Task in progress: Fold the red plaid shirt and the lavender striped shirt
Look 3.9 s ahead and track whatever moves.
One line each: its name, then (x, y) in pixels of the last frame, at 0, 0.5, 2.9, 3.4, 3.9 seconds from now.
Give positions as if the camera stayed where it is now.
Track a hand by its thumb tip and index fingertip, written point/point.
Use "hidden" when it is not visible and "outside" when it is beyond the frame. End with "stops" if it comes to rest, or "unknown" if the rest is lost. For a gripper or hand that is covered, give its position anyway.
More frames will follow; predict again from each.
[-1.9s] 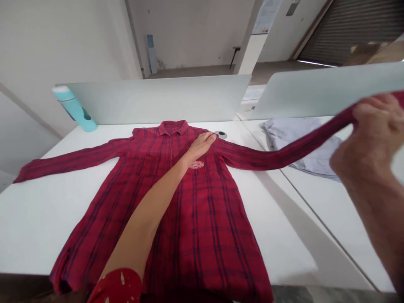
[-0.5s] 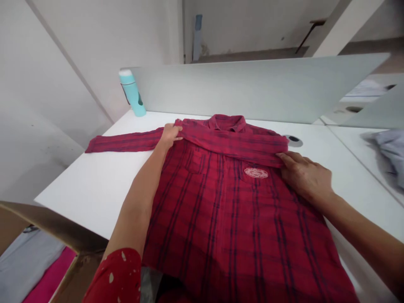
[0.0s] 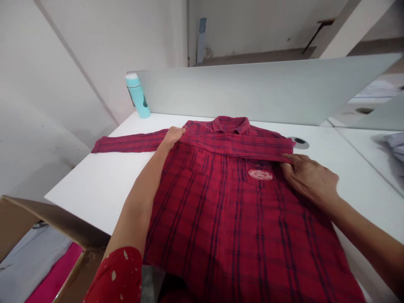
right hand: (283, 161)/(282, 158) (289, 160)/(280, 164) (246, 148)/(254, 138) (180, 149)/(184, 138) (184, 148)/(186, 136)

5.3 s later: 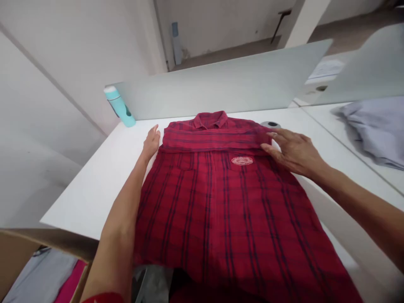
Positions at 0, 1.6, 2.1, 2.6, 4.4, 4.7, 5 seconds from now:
red plaid shirt: (216, 185) (217, 180) (218, 180) (219, 179) (218, 175) (218, 181) (217, 183)
left hand: (160, 133)/(160, 126) (190, 133)/(188, 128) (192, 135)/(189, 129) (192, 132)/(189, 127) (137, 264)/(118, 243) (131, 254)/(110, 237) (133, 272)/(125, 241)
right hand: (261, 146)/(259, 136) (207, 118)/(207, 122) (196, 118)/(198, 119) (214, 110)/(214, 109) unknown

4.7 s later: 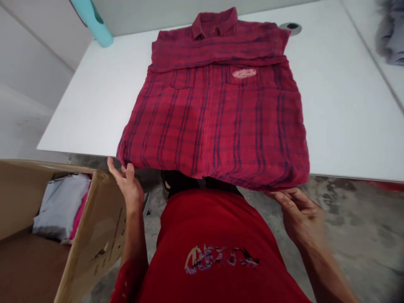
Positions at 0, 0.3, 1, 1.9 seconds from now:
red plaid shirt: (211, 103) (209, 103) (211, 110) (209, 117)
left hand: (130, 163)/(108, 155) (133, 169)/(123, 155) (139, 170)/(135, 169) (126, 163)/(114, 155)
right hand: (271, 192)/(275, 193) (280, 189)/(276, 185) (288, 189)/(296, 191) (286, 186)/(307, 169)

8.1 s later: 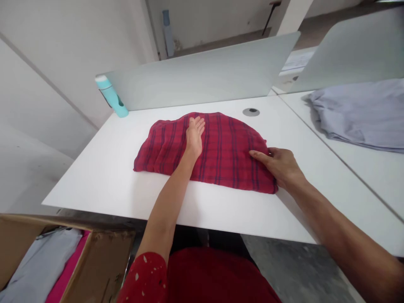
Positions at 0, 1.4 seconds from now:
red plaid shirt: (205, 151) (181, 148)
left hand: (190, 122)/(199, 118) (140, 154)/(140, 158)
right hand: (248, 152)/(254, 156) (191, 125)/(196, 124)

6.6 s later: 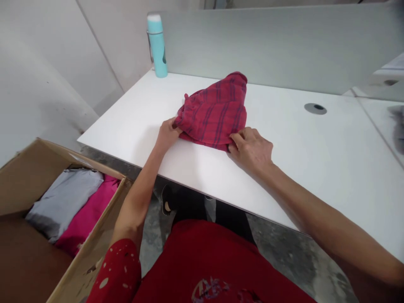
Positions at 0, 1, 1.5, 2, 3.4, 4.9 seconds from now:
red plaid shirt: (215, 114) (218, 112) (216, 112) (217, 112) (219, 111) (217, 106)
left hand: (185, 127)/(183, 128) (181, 137)/(178, 136) (183, 120)/(180, 128) (182, 141)/(181, 140) (185, 119)/(186, 120) (204, 126)/(205, 119)
right hand: (232, 144)/(231, 139) (221, 147)/(218, 146) (222, 145)/(223, 148) (221, 145)/(223, 148) (229, 148)/(230, 152) (216, 140)/(216, 125)

